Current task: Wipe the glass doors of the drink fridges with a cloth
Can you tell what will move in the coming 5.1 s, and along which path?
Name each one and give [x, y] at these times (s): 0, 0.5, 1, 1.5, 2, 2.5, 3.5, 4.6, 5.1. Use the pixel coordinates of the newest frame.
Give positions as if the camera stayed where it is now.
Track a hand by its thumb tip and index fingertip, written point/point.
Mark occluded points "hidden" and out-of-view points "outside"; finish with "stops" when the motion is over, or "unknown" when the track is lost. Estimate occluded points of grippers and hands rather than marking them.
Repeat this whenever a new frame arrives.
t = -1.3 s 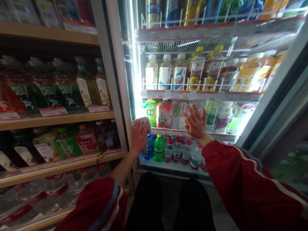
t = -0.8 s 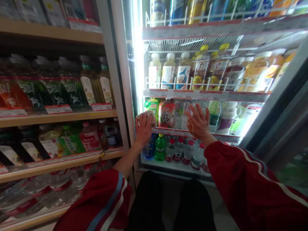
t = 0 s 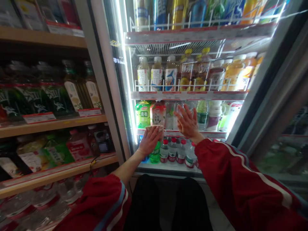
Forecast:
beige cleaning cloth: [155, 132] [163, 133] [172, 133] [188, 135] [200, 135] [211, 138] [232, 127] [211, 111] [176, 114]
left hand: [155, 138]/[161, 131] [163, 140]/[170, 134] [172, 140]/[180, 136] [186, 143]/[196, 139] [198, 144]/[208, 141] [211, 147]/[220, 144] [230, 135]/[242, 132] [186, 130]/[188, 114] [154, 134]/[152, 121]
right hand: [177, 121]/[172, 113] [178, 122]/[174, 112] [191, 135]/[188, 124] [203, 141]/[202, 130] [214, 146]/[213, 135] [222, 148]/[224, 137] [236, 152]/[244, 140] [207, 121]/[212, 109] [173, 122]/[171, 113]

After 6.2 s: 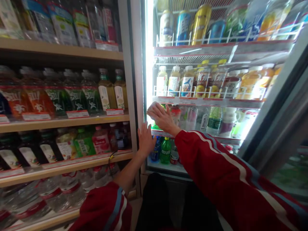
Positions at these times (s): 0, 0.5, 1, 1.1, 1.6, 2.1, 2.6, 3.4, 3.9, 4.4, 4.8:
beige cleaning cloth: [154, 109] [152, 112] [158, 116] [160, 112] [166, 110] [171, 114] [176, 110] [177, 120] [184, 117] [184, 119] [189, 114]
left hand: [153, 136]/[150, 125] [154, 136]/[151, 125] [157, 131]/[152, 119] [157, 132]/[153, 119] [158, 131]/[154, 118] [160, 130]/[156, 116] [161, 128]/[156, 115] [167, 128]/[163, 116] [169, 132]/[166, 118] [171, 133]/[168, 120] [172, 134]/[170, 121]
right hand: [155, 118]/[148, 112] [152, 118]/[145, 116] [159, 122]/[152, 119] [162, 120]/[154, 116] [166, 120]/[159, 114] [173, 122]/[166, 116] [178, 119]/[172, 111] [179, 128]/[173, 122] [186, 126]/[180, 119] [184, 127]/[179, 121] [189, 124]/[185, 116]

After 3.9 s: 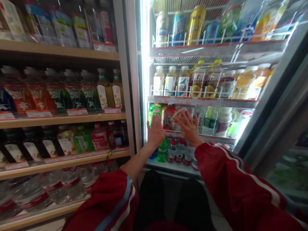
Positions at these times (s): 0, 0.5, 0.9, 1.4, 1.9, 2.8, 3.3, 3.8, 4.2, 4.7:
beige cleaning cloth: [179, 116] [178, 118] [184, 113] [190, 117] [204, 114] [208, 117] [207, 122] [255, 123] [216, 112] [210, 105]
left hand: [164, 130]/[161, 117] [165, 132]/[163, 119] [167, 133]/[165, 120] [175, 135]/[174, 122] [175, 133]/[174, 121] [185, 129]/[186, 116] [194, 127]/[199, 115] [193, 128]/[199, 116] [187, 121]/[189, 110] [176, 119]/[176, 109]
right hand: [180, 125]/[175, 118] [179, 126]/[174, 120] [183, 123]/[179, 115] [190, 126]/[185, 118] [198, 121]/[198, 112] [205, 125]/[205, 116] [205, 130]/[202, 121] [245, 128]/[262, 120] [212, 120]/[213, 109] [204, 112]/[208, 101]

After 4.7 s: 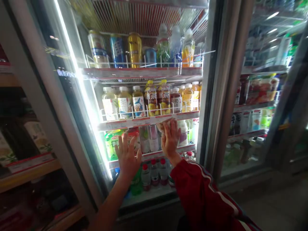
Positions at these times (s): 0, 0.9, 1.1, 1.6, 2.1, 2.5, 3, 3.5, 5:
beige cleaning cloth: [167, 126] [130, 134] [138, 127] [103, 143] [105, 130] [98, 128] [138, 98] [141, 106] outside
left hand: [138, 149]/[135, 137] [120, 156]/[118, 143] [114, 158]/[112, 145] [105, 165]/[98, 153] [109, 169]/[104, 157] [106, 172]/[103, 159] [117, 148]/[108, 136] [116, 151]/[111, 137] [86, 0]/outside
right hand: [164, 134]/[164, 123] [133, 145]/[123, 138] [139, 137]/[133, 128] [108, 151]/[96, 148] [107, 139]/[99, 133] [102, 138]/[91, 135] [139, 111]/[137, 101] [143, 118]/[136, 111] outside

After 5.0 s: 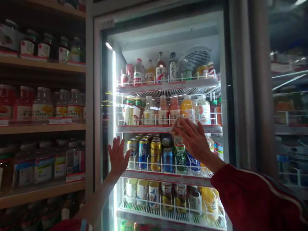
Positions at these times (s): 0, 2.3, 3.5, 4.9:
beige cleaning cloth: [180, 126] [189, 149] [72, 222] [137, 135]
left hand: [129, 150]/[124, 139] outside [91, 216]/[93, 217] outside
right hand: [182, 136]/[175, 129] [192, 166]/[184, 156] outside/[75, 214] [133, 153]/[128, 144]

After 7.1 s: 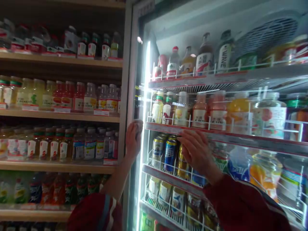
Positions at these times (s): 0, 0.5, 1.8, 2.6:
beige cleaning cloth: [138, 128] [156, 128] [188, 127] [202, 144]
left hand: [139, 133]/[140, 126] [159, 139]/[156, 126] [146, 146]/[139, 132] [182, 157]/[177, 140]
right hand: [186, 146]/[180, 141] [186, 146]/[180, 143] [180, 139]/[180, 125] [199, 158]/[194, 145]

